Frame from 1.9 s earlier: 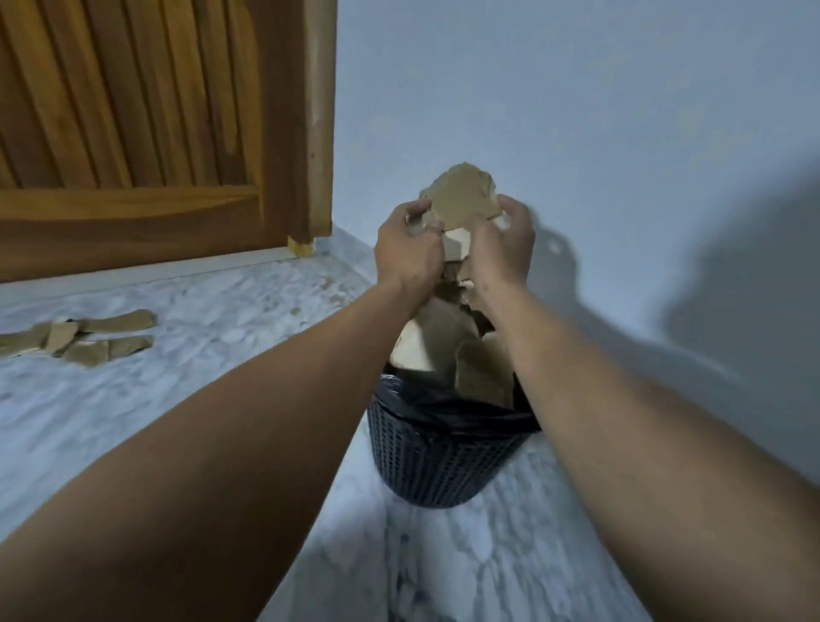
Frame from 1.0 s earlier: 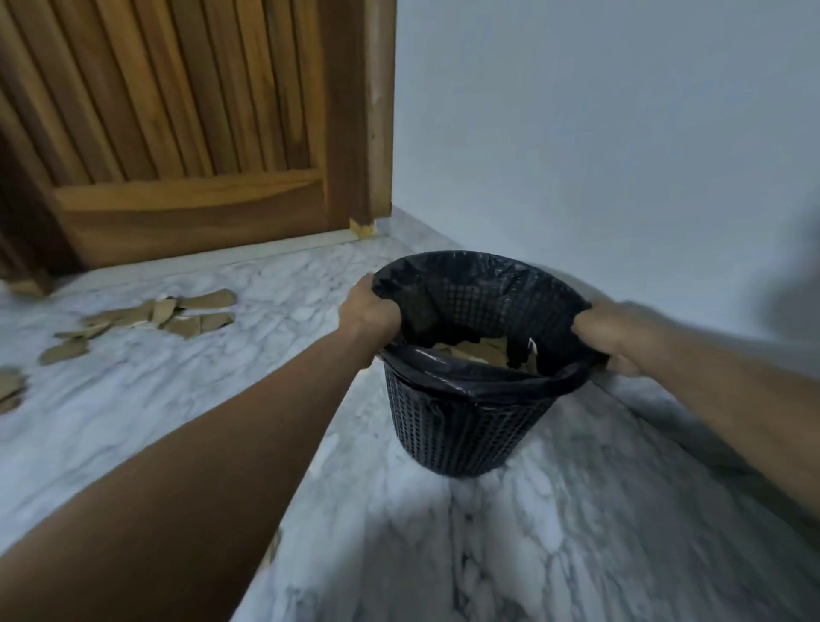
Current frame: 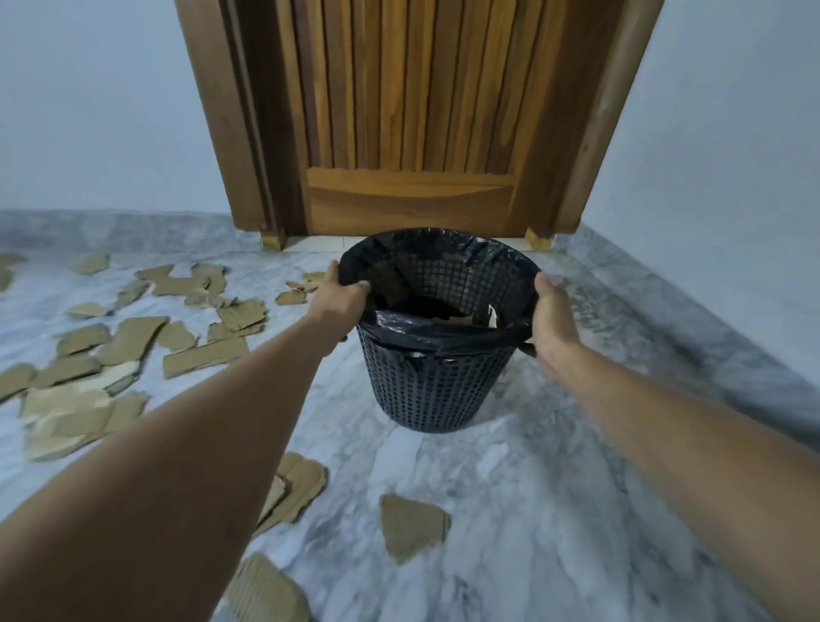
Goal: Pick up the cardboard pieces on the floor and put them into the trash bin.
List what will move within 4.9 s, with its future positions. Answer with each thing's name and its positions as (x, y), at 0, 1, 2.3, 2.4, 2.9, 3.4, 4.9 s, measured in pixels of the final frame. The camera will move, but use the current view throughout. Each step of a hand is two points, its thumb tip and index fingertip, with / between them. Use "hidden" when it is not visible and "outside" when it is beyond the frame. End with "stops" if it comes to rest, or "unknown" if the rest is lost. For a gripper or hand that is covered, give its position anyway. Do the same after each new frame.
black mesh trash bin with liner: (438, 333) (435, 352) stops
bunch of torn cardboard pieces: hidden (197, 435) (169, 390) (166, 391) (152, 385) (161, 370) (390, 294)
left hand: (362, 278)/(336, 256) (159, 446)/(128, 406) (140, 387)/(77, 375) (144, 385)/(75, 378) (121, 366)/(54, 370) (137, 354)/(129, 353) (364, 194)/(355, 196)
right hand: (541, 265)/(532, 284) (176, 495)/(230, 439) (175, 325)/(214, 316) (160, 344)/(199, 325) (141, 379)/(177, 352) (161, 356)/(188, 337) (416, 195)/(438, 176)

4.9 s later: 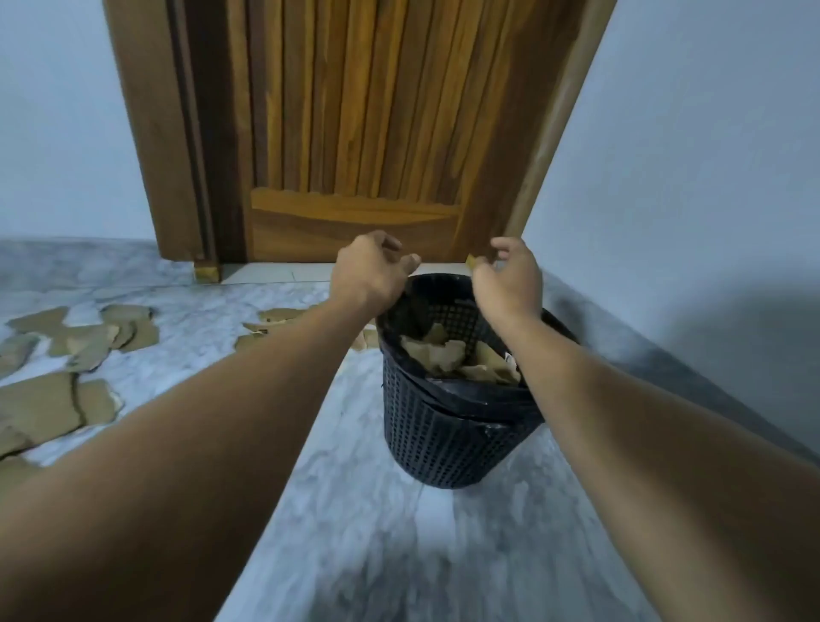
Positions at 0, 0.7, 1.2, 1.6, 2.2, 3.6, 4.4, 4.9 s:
bunch of torn cardboard pieces: (275, 323) (294, 318) (298, 318) (219, 342) (156, 416) (116, 501) (78, 523) (74, 505)
left hand: (421, 252)/(400, 250) (209, 357)/(176, 325) (206, 345)/(163, 322) (184, 346)/(158, 338) (129, 411)/(136, 408) (16, 498)/outside (57, 527)/(5, 522) (52, 502)/(25, 485)
right hand: (479, 256)/(492, 235) (284, 313)/(315, 303) (279, 307)/(314, 300) (215, 350)/(240, 322) (166, 420)/(178, 398) (176, 431)/(216, 405) (83, 502)/(147, 450) (90, 495)/(125, 447)

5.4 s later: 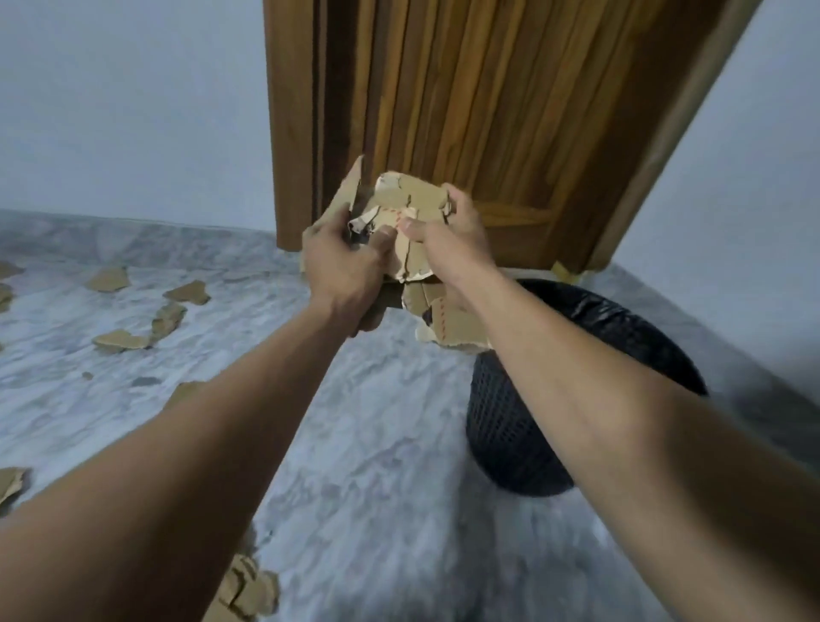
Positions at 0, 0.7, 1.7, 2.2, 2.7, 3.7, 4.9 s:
bunch of torn cardboard pieces: (404, 237) (600, 323) hidden hidden hidden hidden hidden
left hand: (388, 228)/(384, 208) (611, 277)/(557, 287) (256, 496)/(195, 440) (75, 604)/outside outside outside outside
right hand: (402, 221)/(442, 185) (640, 259)/(652, 255) (264, 374)/(295, 346) (99, 532)/(126, 483) outside/(6, 437) outside outside

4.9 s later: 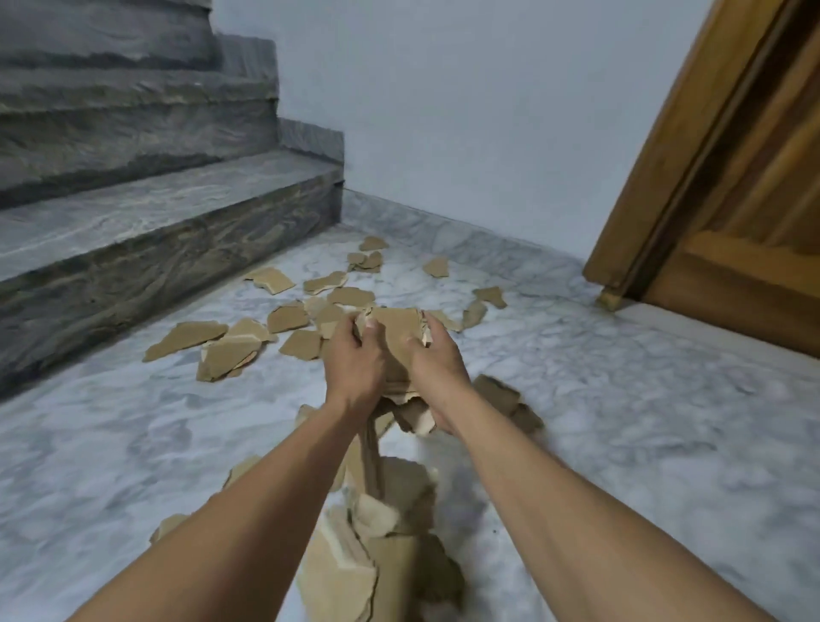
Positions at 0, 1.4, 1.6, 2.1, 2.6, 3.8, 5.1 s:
black mesh trash bin with liner: hidden outside outside (678, 391) (650, 376) stops
bunch of torn cardboard pieces: (395, 353) outside hidden hidden hidden hidden hidden
bunch of torn cardboard pieces: hidden hidden hidden (400, 534) (400, 534) (364, 514) (428, 390)
left hand: (370, 319)/(375, 328) outside outside (635, 329)/(634, 309) (573, 312)/(550, 313) (338, 525)/(259, 470) (407, 370)/(408, 338)
right hand: (410, 333)/(422, 305) outside outside outside (772, 311)/(797, 308) (425, 444)/(449, 420) (442, 363)/(455, 329)

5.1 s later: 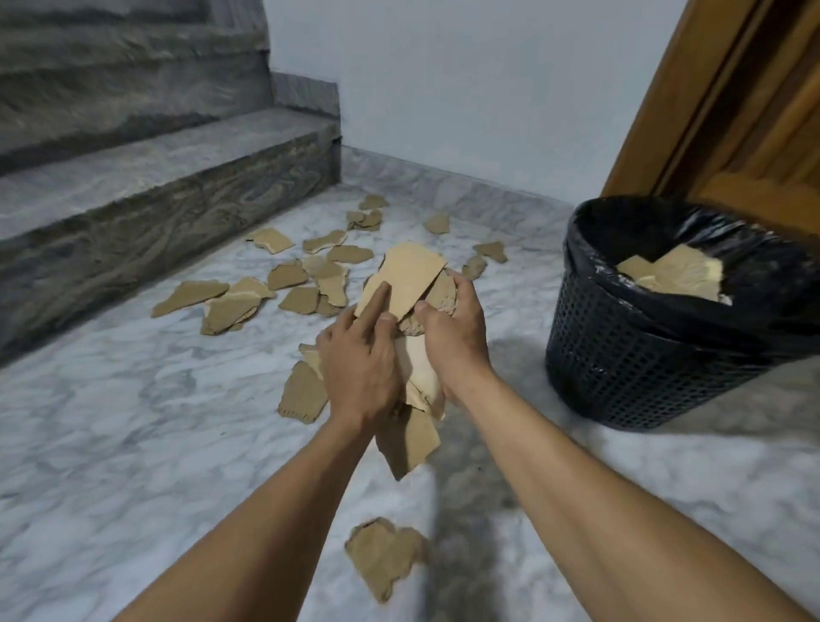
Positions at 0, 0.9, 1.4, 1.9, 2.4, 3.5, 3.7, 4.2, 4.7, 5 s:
bunch of torn cardboard pieces: (410, 333) (701, 278) hidden hidden hidden hidden hidden hidden hidden hidden
bunch of torn cardboard pieces: (311, 285) (311, 285) (311, 285) (311, 285) (311, 285) (318, 271) (309, 272) (292, 281) (303, 304) (381, 277)
bunch of torn cardboard pieces: (220, 305) (220, 305) (220, 305) (220, 305) (220, 305) (223, 273) (226, 275) (239, 276) (245, 295) (286, 294)
left hand: (383, 311)/(386, 282) (694, 217)/(694, 217) (472, 334)/(451, 315) (357, 461)/(313, 396) (350, 446)/(320, 375) (267, 293)/(220, 255) (261, 278)/(242, 270) (269, 261)/(231, 255) (255, 280)/(232, 273) (287, 276)/(282, 269)
right hand: (420, 305)/(435, 272) (801, 212)/(792, 202) (563, 263)/(576, 227) (381, 406)/(398, 370) (306, 360)/(318, 327) (292, 271)/(324, 250) (292, 269)/(314, 262) (273, 258)/(300, 248) (286, 270)/(303, 265) (354, 229)/(369, 228)

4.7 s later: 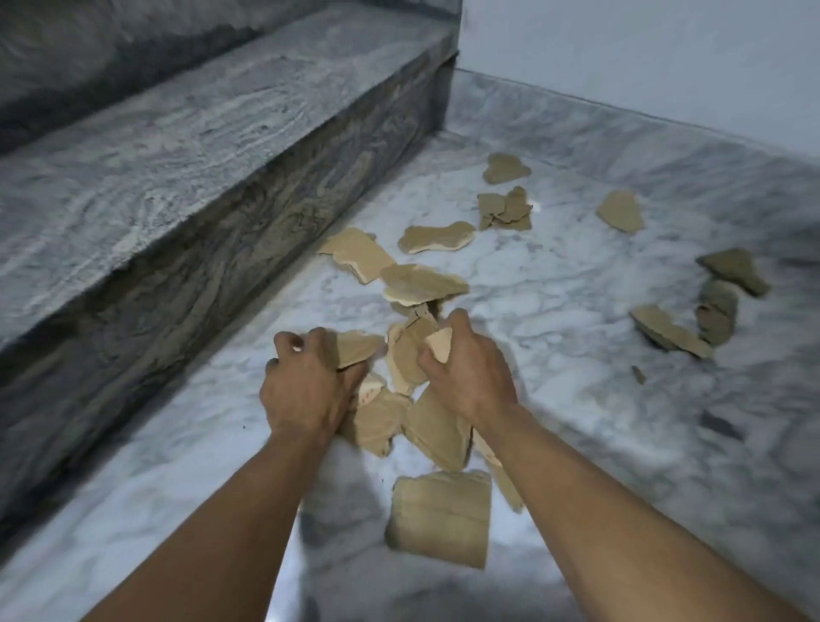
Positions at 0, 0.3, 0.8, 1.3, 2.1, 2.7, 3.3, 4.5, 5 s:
bunch of torn cardboard pieces: (436, 378) (633, 396) hidden outside hidden hidden hidden hidden hidden
bunch of torn cardboard pieces: (348, 372) (426, 389) hidden hidden hidden hidden hidden hidden hidden
bunch of torn cardboard pieces: hidden hidden hidden hidden (511, 415) (532, 311) (524, 287) (518, 333) (528, 380)
left hand: (369, 357)/(326, 337) (432, 366)/(413, 342) unknown
right hand: (423, 344)/(446, 329) (608, 320)/(641, 315) unknown

